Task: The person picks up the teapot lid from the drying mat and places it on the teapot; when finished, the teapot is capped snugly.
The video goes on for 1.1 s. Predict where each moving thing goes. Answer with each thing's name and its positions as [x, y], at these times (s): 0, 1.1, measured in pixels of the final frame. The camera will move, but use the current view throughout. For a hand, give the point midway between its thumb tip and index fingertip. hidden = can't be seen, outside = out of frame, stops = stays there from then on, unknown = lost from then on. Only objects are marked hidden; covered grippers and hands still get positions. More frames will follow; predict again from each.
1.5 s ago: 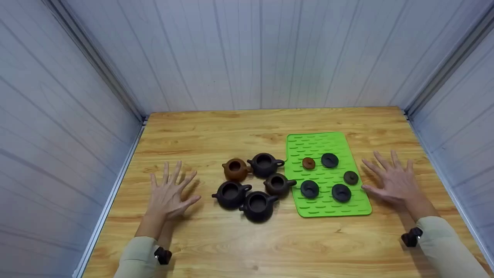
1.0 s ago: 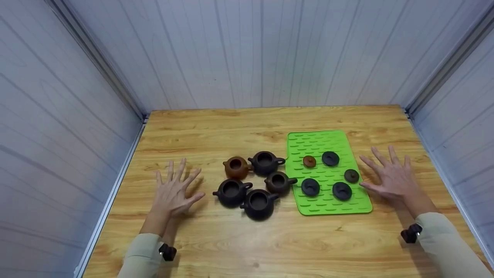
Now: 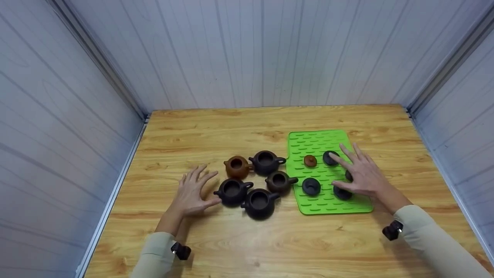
left hand: [217, 184] [227, 189]
right hand: [329, 167] [311, 172]

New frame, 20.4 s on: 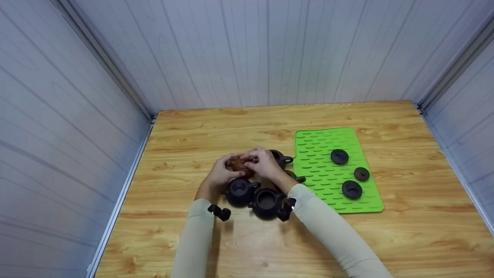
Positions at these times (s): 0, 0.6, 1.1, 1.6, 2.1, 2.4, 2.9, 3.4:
right hand: [240, 160] [240, 160] [240, 160] [241, 161] [246, 159] [255, 158] [268, 157] [284, 155]

